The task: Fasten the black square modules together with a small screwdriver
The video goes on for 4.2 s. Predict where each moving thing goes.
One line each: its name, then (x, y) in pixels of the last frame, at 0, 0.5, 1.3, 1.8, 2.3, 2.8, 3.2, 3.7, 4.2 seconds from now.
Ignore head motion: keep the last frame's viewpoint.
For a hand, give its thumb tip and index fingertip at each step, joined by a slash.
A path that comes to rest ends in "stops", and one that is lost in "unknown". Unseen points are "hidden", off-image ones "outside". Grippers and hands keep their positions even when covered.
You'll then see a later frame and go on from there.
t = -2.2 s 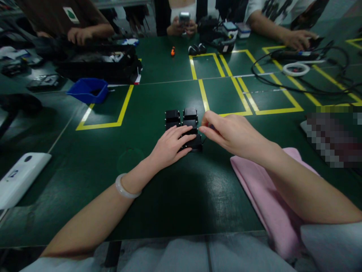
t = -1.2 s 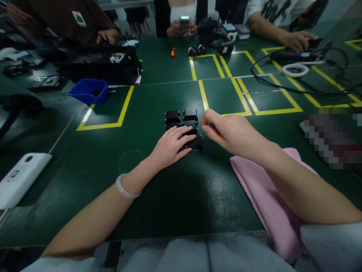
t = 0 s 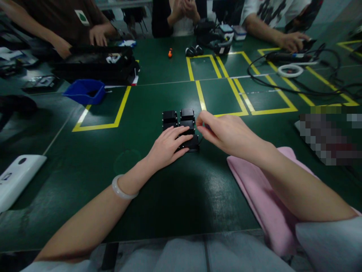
left hand: (187, 149)/(193, 137) (188, 148)/(193, 137) (188, 148)/(193, 137) (188, 148)/(193, 137) (187, 149)/(194, 137) (187, 148)/(194, 137) (188, 149)/(193, 137) (187, 148)/(193, 137) (197, 150)/(198, 139)
right hand: (199, 128)/(199, 126) (200, 127)/(198, 125) (199, 129)/(200, 127) (202, 129)/(198, 122) (201, 129)/(198, 123) (199, 129)/(200, 127) (203, 128)/(200, 125) (204, 130)/(198, 122) (205, 131)/(198, 123)

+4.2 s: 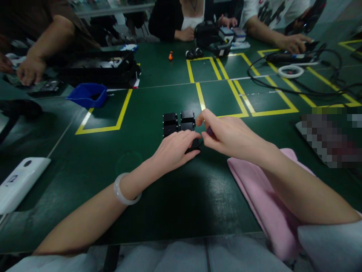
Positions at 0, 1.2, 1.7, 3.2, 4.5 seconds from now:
small purple-handled screwdriver: (206, 134) (208, 132) (217, 124) (208, 112) (204, 111)
left hand: (197, 152)/(198, 141) (199, 144)/(199, 141) (199, 146)/(196, 143) (100, 145)/(98, 146) (95, 143)/(95, 143)
right hand: (205, 134)/(197, 126) (206, 135)/(198, 127) (217, 125)/(207, 115) (209, 114)/(205, 107) (208, 115)/(205, 110)

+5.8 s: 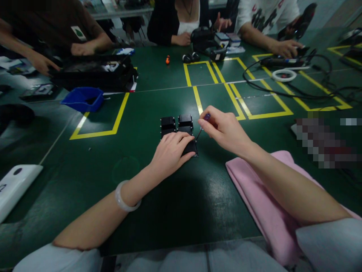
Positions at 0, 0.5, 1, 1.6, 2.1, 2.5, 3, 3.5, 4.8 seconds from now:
small purple-handled screwdriver: (203, 126) (202, 127) (202, 130) (204, 133) stops

